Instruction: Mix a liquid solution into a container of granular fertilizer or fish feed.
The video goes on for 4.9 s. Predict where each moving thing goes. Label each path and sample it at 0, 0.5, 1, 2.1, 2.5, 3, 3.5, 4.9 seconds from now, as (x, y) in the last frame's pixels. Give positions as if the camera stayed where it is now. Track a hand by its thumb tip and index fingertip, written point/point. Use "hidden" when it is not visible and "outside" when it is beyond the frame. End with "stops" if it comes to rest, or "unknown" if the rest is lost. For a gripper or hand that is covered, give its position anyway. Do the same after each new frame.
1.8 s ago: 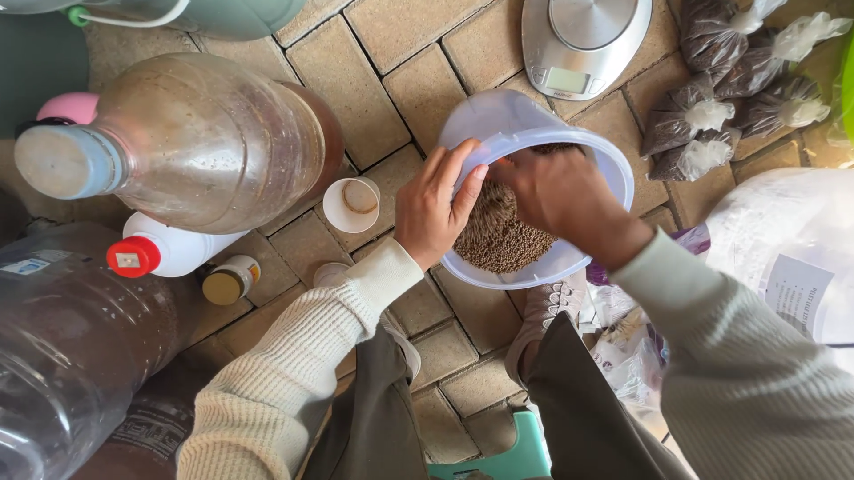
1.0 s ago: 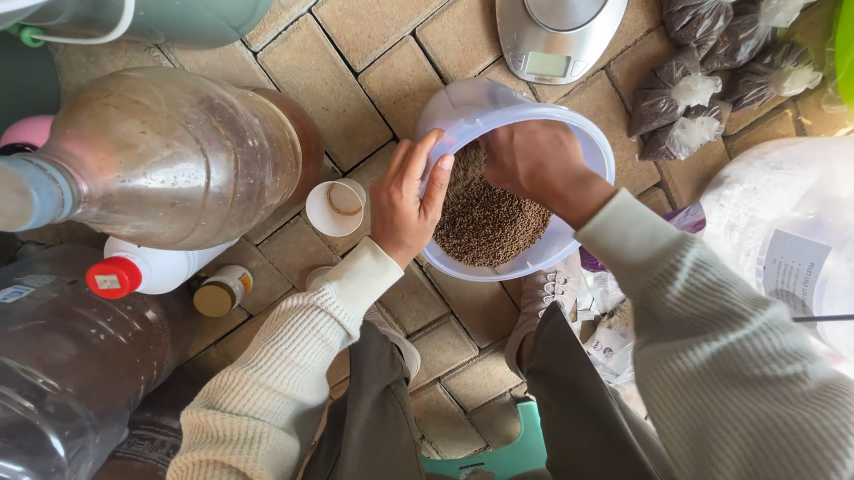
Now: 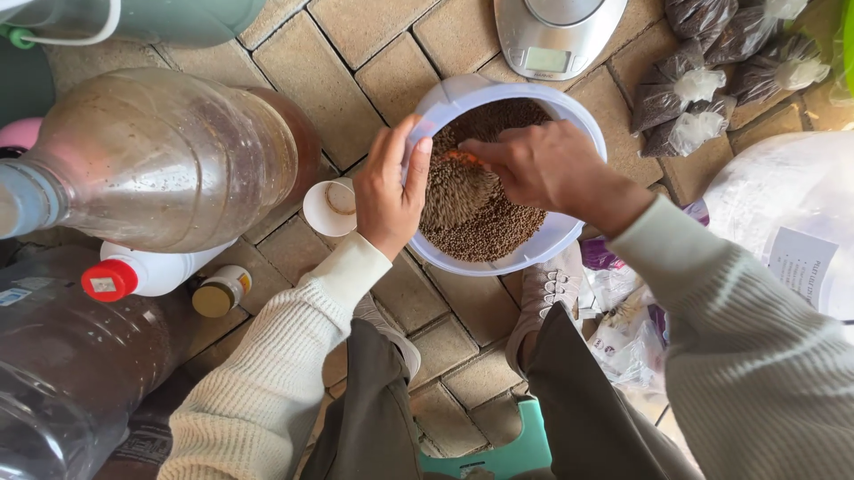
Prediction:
translucent plastic bucket of brown pellets: (504, 175) (489, 142) (473, 123) (474, 145) (480, 148) (475, 147) (519, 190) (515, 180)
orange plastic scoop: (483, 160) (509, 159) (506, 138) (508, 128) (477, 151) (469, 174) hidden (523, 176)
left hand: (426, 143)/(418, 118) (399, 93)/(391, 78) (439, 216)/(390, 178) (414, 186)/(371, 137) (401, 185)/(373, 126) (393, 109)/(388, 87) (491, 164)/(488, 130) (454, 141)/(451, 119)
right hand: (493, 163)/(469, 144) (527, 162)/(485, 144) (525, 138)/(483, 125) (541, 132)/(502, 110) (510, 146)/(460, 134) (490, 175)/(443, 166) (523, 145)/(517, 143) (552, 191)/(507, 164)

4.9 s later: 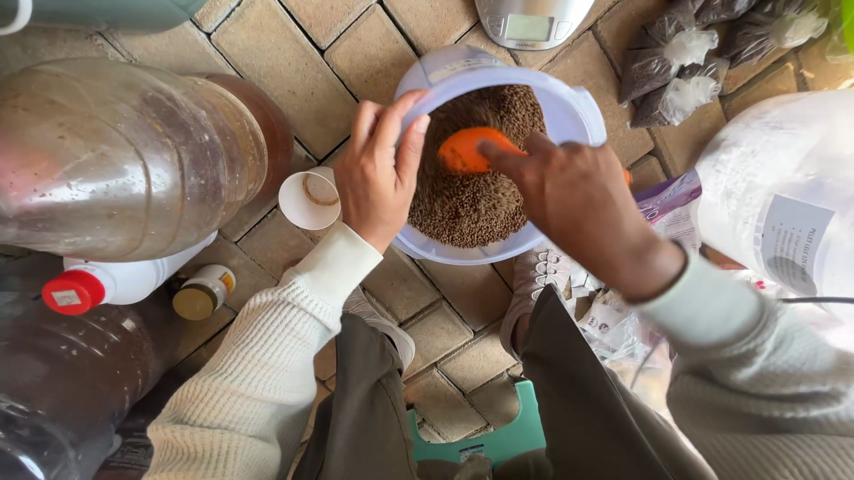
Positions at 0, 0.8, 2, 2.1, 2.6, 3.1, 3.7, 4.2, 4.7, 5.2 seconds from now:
translucent plastic bucket of brown pellets: (491, 160) (483, 157) (483, 146) (482, 142) (480, 141) (454, 106) (446, 102) (463, 90) (454, 86) (460, 83)
orange plastic scoop: (500, 155) (457, 136) (487, 150) (512, 95) (450, 121) (450, 104) (467, 72) (480, 91) (491, 57) (481, 95)
left hand: (422, 121)/(418, 96) (408, 125)/(407, 98) (403, 114)/(398, 88) (401, 113)/(395, 86) (394, 110)/(394, 82) (354, 52)/(356, 33) (412, 207)/(340, 155) (368, 105)/(342, 14) (363, 80)/(316, 33) (353, 76)/(347, 58)
right hand: (532, 170)/(483, 143) (487, 146)/(442, 121) (518, 174)/(472, 148) (531, 144)/(514, 88) (462, 122)/(435, 106) (473, 106)/(442, 90) (492, 70)/(465, 43) (497, 92)/(471, 76) (503, 62)/(533, 57) (523, 110)/(472, 92)

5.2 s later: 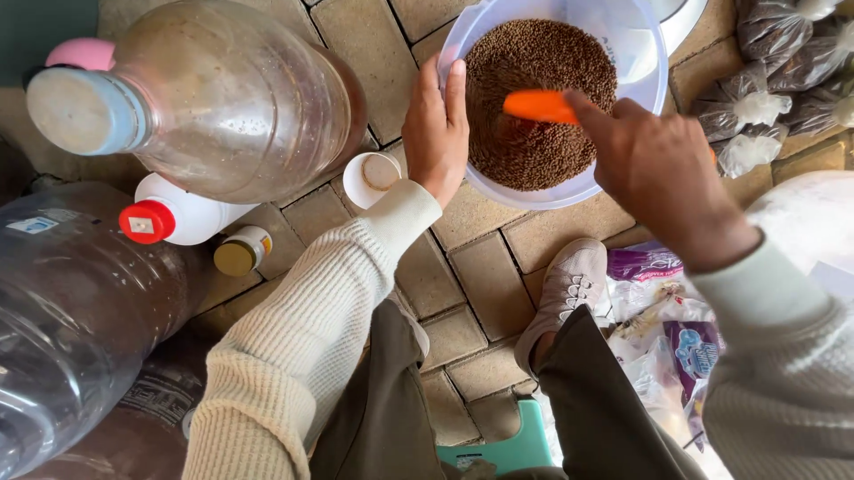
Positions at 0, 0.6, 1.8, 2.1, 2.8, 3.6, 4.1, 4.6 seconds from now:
translucent plastic bucket of brown pellets: (552, 96) (594, 132) (579, 127) (576, 126) (564, 107) (562, 143) (541, 150) (540, 173)
orange plastic scoop: (571, 111) hidden (620, 87) (604, 103) (568, 136) (551, 170) (560, 167) (537, 190)
left hand: (457, 70)/(449, 53) (547, 93)/(538, 69) (514, 94)/(505, 77) (514, 98)/(505, 77) (479, 59)/(472, 49) (466, 189)/(445, 172) (462, 188)/(452, 150) (464, 202)/(435, 188)
right hand: (610, 131)/(561, 106) (571, 114)/(566, 100) (620, 119)/(622, 66) (554, 76)/(558, 78) (591, 137)/(548, 128) (572, 173)/(572, 162) (588, 190)/(568, 141) (564, 218)/(538, 173)

